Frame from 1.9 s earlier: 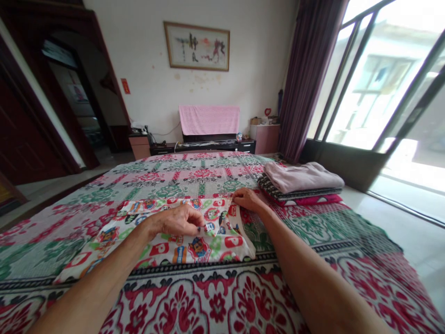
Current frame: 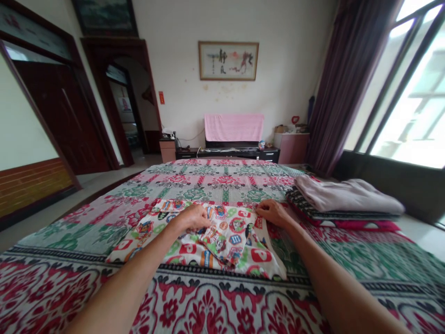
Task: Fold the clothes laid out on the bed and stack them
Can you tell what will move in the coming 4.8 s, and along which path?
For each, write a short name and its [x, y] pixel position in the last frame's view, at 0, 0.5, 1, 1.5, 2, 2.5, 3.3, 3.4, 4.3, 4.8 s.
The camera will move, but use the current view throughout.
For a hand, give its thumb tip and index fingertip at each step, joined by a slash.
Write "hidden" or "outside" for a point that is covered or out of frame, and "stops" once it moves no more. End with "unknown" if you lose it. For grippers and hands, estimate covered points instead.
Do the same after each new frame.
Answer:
white cartoon-print child's shirt: [202, 238] [205, 239] [203, 239] [201, 238] [196, 236] [195, 238] [194, 240] [194, 240] [203, 234] [220, 236]
left hand: [214, 225]/[203, 227] [207, 239]/[204, 233] [193, 237]/[195, 230] [141, 226]/[132, 232] [145, 227]/[133, 231] [136, 237]/[129, 236] [137, 236]/[133, 237] [137, 236]/[132, 236] [174, 233]/[173, 237] [196, 236]/[195, 242]
right hand: [259, 210]/[260, 216] [259, 210]/[260, 215] [257, 210]/[260, 215] [255, 207]/[254, 207] [216, 229]/[212, 232] [168, 207]/[165, 208] unknown

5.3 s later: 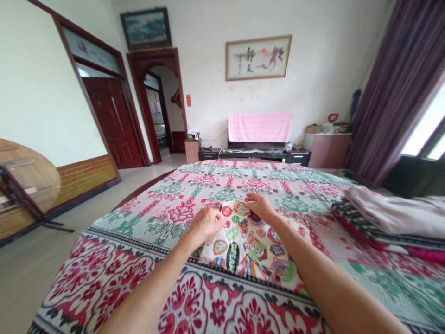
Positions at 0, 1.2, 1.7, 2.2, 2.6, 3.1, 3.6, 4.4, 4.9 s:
white cartoon-print child's shirt: [250, 244] [258, 246] [257, 245] [256, 245] [255, 243] [256, 244] [253, 246] [251, 244] [240, 233]
left hand: [224, 221]/[220, 226] [248, 229]/[240, 227] [239, 216]/[239, 221] [238, 211]/[240, 214] [241, 208]/[237, 220] [247, 222]/[244, 219] [228, 215]/[228, 215] [217, 252]/[204, 251] [203, 228]/[197, 229]
right hand: [245, 204]/[244, 196] [251, 218]/[248, 219] [252, 215]/[249, 219] [248, 218]/[252, 223] [255, 210]/[255, 215] [247, 210]/[243, 210] [243, 212]/[244, 211] [230, 207]/[218, 203] [224, 195]/[221, 193]

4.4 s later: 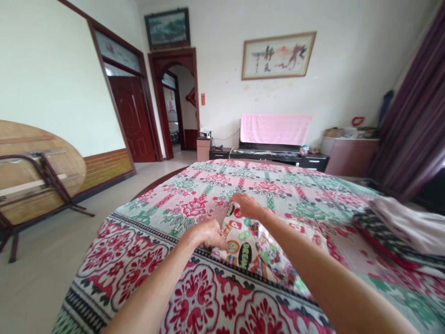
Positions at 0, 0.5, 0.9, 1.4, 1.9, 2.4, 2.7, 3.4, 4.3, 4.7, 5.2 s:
white cartoon-print child's shirt: [263, 246] [251, 234] [264, 234] [273, 239] [277, 241] [276, 241] [274, 241] [279, 226] [279, 222] [274, 246] [274, 239]
left hand: [229, 250]/[216, 247] [216, 225]/[209, 225] [230, 214]/[229, 214] [280, 257]/[282, 256] [294, 269]/[292, 267] [314, 292]/[303, 279] [305, 288]/[303, 279] [271, 243]/[274, 244] [251, 209]/[254, 207] [247, 218]/[242, 220] [248, 216]/[243, 211]
right hand: [242, 207]/[230, 202] [237, 195]/[233, 193] [257, 189]/[253, 186] [292, 218]/[288, 216] [298, 216]/[295, 219] [297, 220]/[292, 218] [296, 226]/[288, 223] [295, 217]/[291, 217] [314, 203]/[307, 204] [290, 217]/[289, 223] [291, 214]/[288, 214]

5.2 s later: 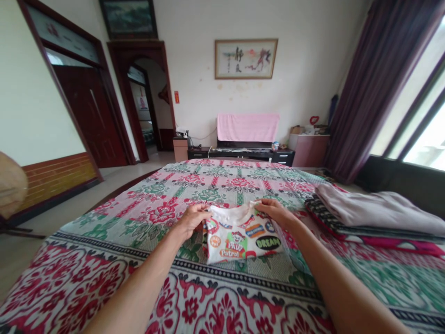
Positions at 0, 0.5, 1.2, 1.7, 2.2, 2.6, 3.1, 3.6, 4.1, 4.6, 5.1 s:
white cartoon-print child's shirt: [240, 233] [240, 217] stops
left hand: [215, 215]/[211, 210] [217, 197]/[215, 193] [214, 208]/[212, 215] [211, 209]/[209, 216] [212, 210]/[210, 215] [213, 209]/[213, 211] [213, 210]/[213, 210] [215, 209]/[219, 201] [226, 222]/[237, 224] [225, 226]/[233, 228] [225, 227]/[232, 228]
right hand: [255, 207]/[253, 208] [261, 198]/[260, 199] [263, 204]/[262, 203] [269, 205]/[264, 203] [267, 210]/[270, 214] [264, 217]/[272, 225] [261, 210]/[270, 220] [249, 210]/[247, 212] [262, 211]/[258, 212] [262, 224]/[254, 226] [259, 220]/[253, 221]

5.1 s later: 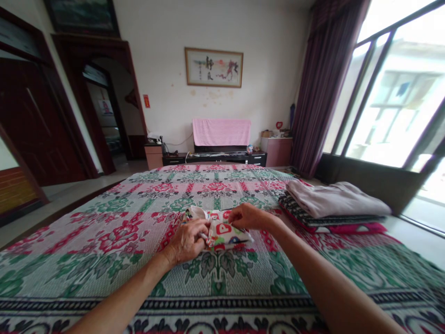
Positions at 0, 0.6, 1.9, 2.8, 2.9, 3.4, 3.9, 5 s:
left hand: [199, 240]/[208, 240] [200, 233]/[207, 230] [197, 221]/[199, 207] [182, 213]/[186, 210] [177, 214]/[179, 213] [188, 220]/[184, 231] [185, 222]/[184, 227] [187, 232]/[187, 229]
right hand: [237, 226]/[230, 228] [233, 225]/[227, 228] [225, 215]/[224, 222] [237, 213]/[236, 203] [238, 211]/[237, 202] stops

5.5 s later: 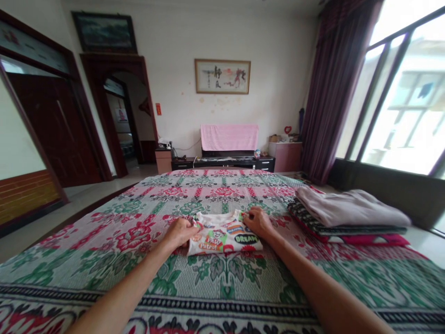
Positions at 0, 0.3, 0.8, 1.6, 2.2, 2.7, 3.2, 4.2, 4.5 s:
white cartoon-print child's shirt: [224, 235] [220, 233] [234, 217] [352, 199] [347, 206] stops
left hand: [198, 229]/[192, 238] [198, 229]/[192, 237] [215, 208]/[212, 206] [334, 185]/[315, 177] [226, 240]/[228, 239] [198, 236]/[199, 235] stops
right hand: [246, 216]/[248, 222] [246, 215]/[246, 218] [268, 196]/[264, 198] unknown

